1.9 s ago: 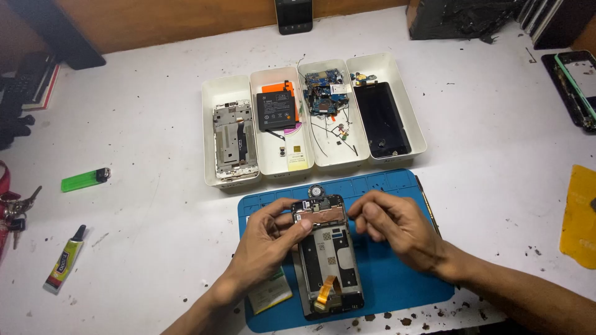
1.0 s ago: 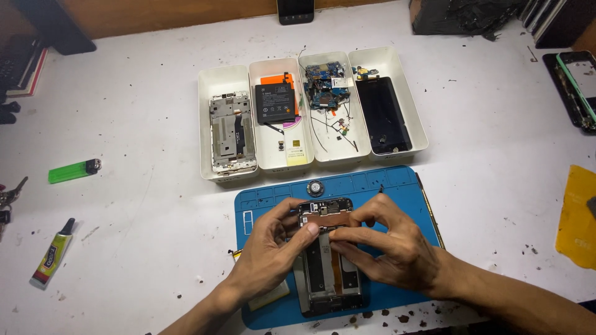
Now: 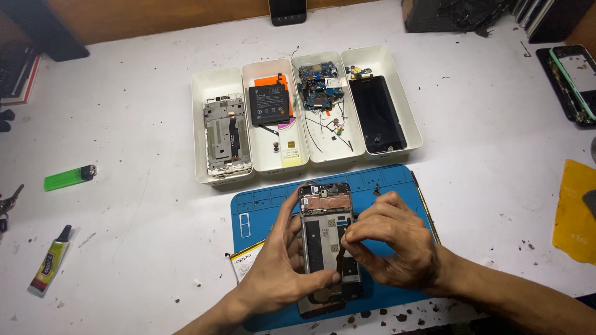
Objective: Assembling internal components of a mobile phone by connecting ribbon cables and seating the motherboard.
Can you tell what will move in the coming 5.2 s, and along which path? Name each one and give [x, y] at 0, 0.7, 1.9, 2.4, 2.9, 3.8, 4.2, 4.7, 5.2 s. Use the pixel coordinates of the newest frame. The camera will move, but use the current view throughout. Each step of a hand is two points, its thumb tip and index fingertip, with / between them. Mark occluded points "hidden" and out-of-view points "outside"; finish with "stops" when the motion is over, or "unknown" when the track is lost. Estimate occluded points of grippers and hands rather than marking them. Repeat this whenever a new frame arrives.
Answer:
opened phone frame with motherboard and orange ribbon cable: [331, 242] [326, 237] [318, 234] [311, 226] [311, 226] [314, 231] stops
left hand: [338, 275]/[302, 185] [330, 254]/[308, 192] [324, 241]/[305, 194] [316, 231]/[300, 202] [316, 231]/[299, 202] [320, 238]/[304, 205] stops
right hand: [344, 243]/[351, 237] [336, 245]/[339, 235] [335, 237]/[338, 215] [325, 250]/[322, 206] [327, 248]/[323, 209] [333, 260]/[320, 218] stops

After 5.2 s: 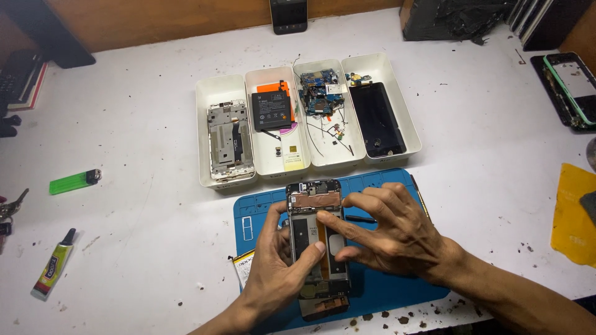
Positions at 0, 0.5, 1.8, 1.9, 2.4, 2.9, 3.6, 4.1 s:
opened phone frame with motherboard and orange ribbon cable: [318, 237] [317, 238] [315, 232] [315, 231] [335, 250] [336, 248] [329, 238] [331, 244]
left hand: [323, 243]/[308, 210] [321, 243]/[306, 209] [321, 239]/[306, 202] [321, 240]/[306, 205] [337, 259]/[324, 218] [334, 252]/[327, 216] [328, 242]/[320, 208] [328, 246]/[317, 221]
right hand: [337, 259]/[323, 215] [336, 259]/[322, 214] [337, 246]/[324, 208] [340, 226]/[339, 186] [337, 220]/[336, 216] [337, 218]/[330, 213] [333, 237]/[317, 209] [345, 210]/[354, 228]

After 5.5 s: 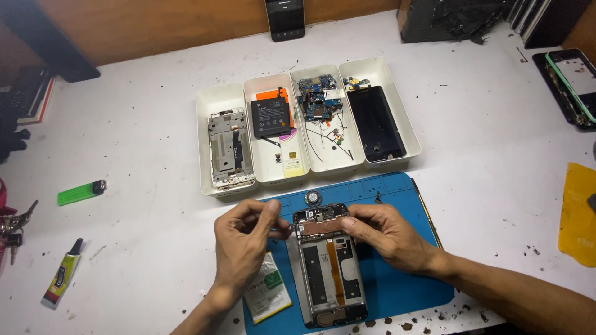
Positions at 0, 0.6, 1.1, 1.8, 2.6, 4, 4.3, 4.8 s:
opened phone frame with motherboard and orange ribbon cable: [329, 264] [332, 276] [332, 281] [341, 282] [337, 280] [332, 269] stops
left hand: [278, 207]/[282, 217] [321, 241]/[327, 242] [323, 244]/[334, 239] [326, 250]/[338, 260] [319, 243]/[324, 226] [296, 233]/[306, 214] [299, 238]/[306, 217] [303, 242]/[306, 218]
right hand: [345, 222]/[357, 242] [333, 239]/[315, 240] [331, 244]/[319, 257] [335, 252]/[363, 268] [340, 243]/[362, 265] [341, 237]/[312, 236] [339, 241]/[313, 235] [339, 241]/[311, 230]

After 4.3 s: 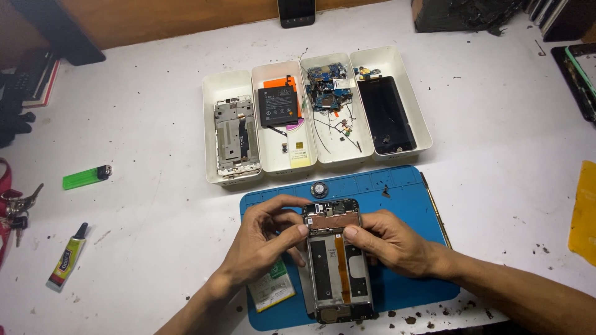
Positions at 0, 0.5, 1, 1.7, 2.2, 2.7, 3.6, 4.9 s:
opened phone frame with motherboard and orange ribbon cable: [338, 261] [338, 262] [338, 263] [337, 258] [335, 260] [336, 260] [334, 259] [315, 227]
left hand: [307, 228]/[314, 207] [311, 232]/[314, 208] [310, 233]/[313, 209] [308, 235]/[312, 211] [306, 235]/[313, 213] [301, 235]/[312, 211] [298, 219]/[313, 205] [280, 203]/[280, 182]
right hand: [348, 232]/[320, 226] [348, 233]/[318, 221] [347, 233]/[318, 224] [347, 235]/[324, 233] [345, 237]/[319, 226] [347, 235]/[324, 234] [347, 234]/[321, 226] [351, 251]/[329, 242]

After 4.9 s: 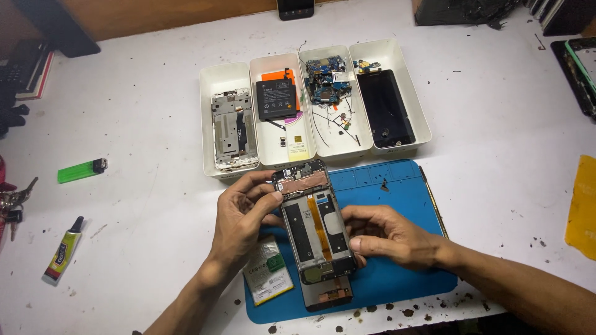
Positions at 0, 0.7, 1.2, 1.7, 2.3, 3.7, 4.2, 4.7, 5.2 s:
opened phone frame with motherboard and orange ribbon cable: [314, 221] [312, 224] [342, 264] [342, 269] [340, 271] [331, 271] [317, 268] [320, 266] [321, 263]
small black screwdriver: hidden hidden hidden hidden hidden hidden [373, 211] [374, 198] [368, 188]
left hand: [279, 196]/[279, 175] [287, 199]/[289, 196] [327, 229]/[328, 235] [332, 232]/[341, 237] [332, 235]/[337, 245] [328, 235]/[322, 229] [315, 230]/[320, 213] [322, 236]/[323, 205] [323, 239]/[321, 205]
right hand: [350, 244]/[328, 235] [347, 261]/[330, 241] [348, 225]/[338, 239] [344, 231]/[328, 243] [343, 234]/[339, 249] [358, 215]/[361, 242] [379, 221]/[371, 206] [375, 201]/[365, 193] [371, 193]/[371, 186]

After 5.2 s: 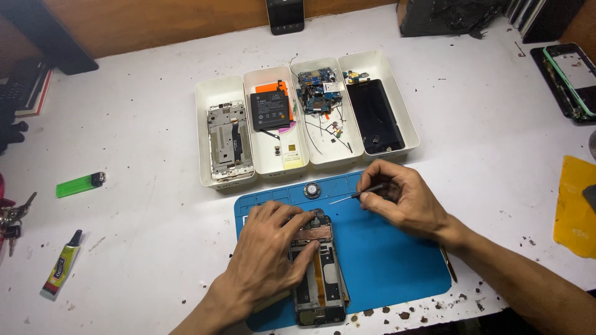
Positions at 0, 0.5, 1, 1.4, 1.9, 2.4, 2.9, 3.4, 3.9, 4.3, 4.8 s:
small black screwdriver: [359, 194] [341, 194] [336, 196] [337, 195] [338, 196] [337, 195] [338, 196] [345, 195] [352, 193] stops
left hand: [317, 245]/[314, 212] [309, 226]/[306, 202] [320, 230]/[314, 197] [308, 222]/[313, 198] [308, 223]/[314, 198] [310, 224]/[313, 199] [310, 225]/[313, 199] [317, 234]/[314, 199] [310, 242]/[307, 211] stops
right hand: [362, 198]/[362, 192] [344, 201]/[342, 194] [344, 206]/[338, 196] [347, 203]/[339, 195] [349, 201]/[342, 195] [346, 200]/[337, 190] [346, 201]/[336, 191] [351, 207]/[347, 197] [353, 195]/[345, 187] [349, 203]/[341, 195] [351, 202]/[343, 194]

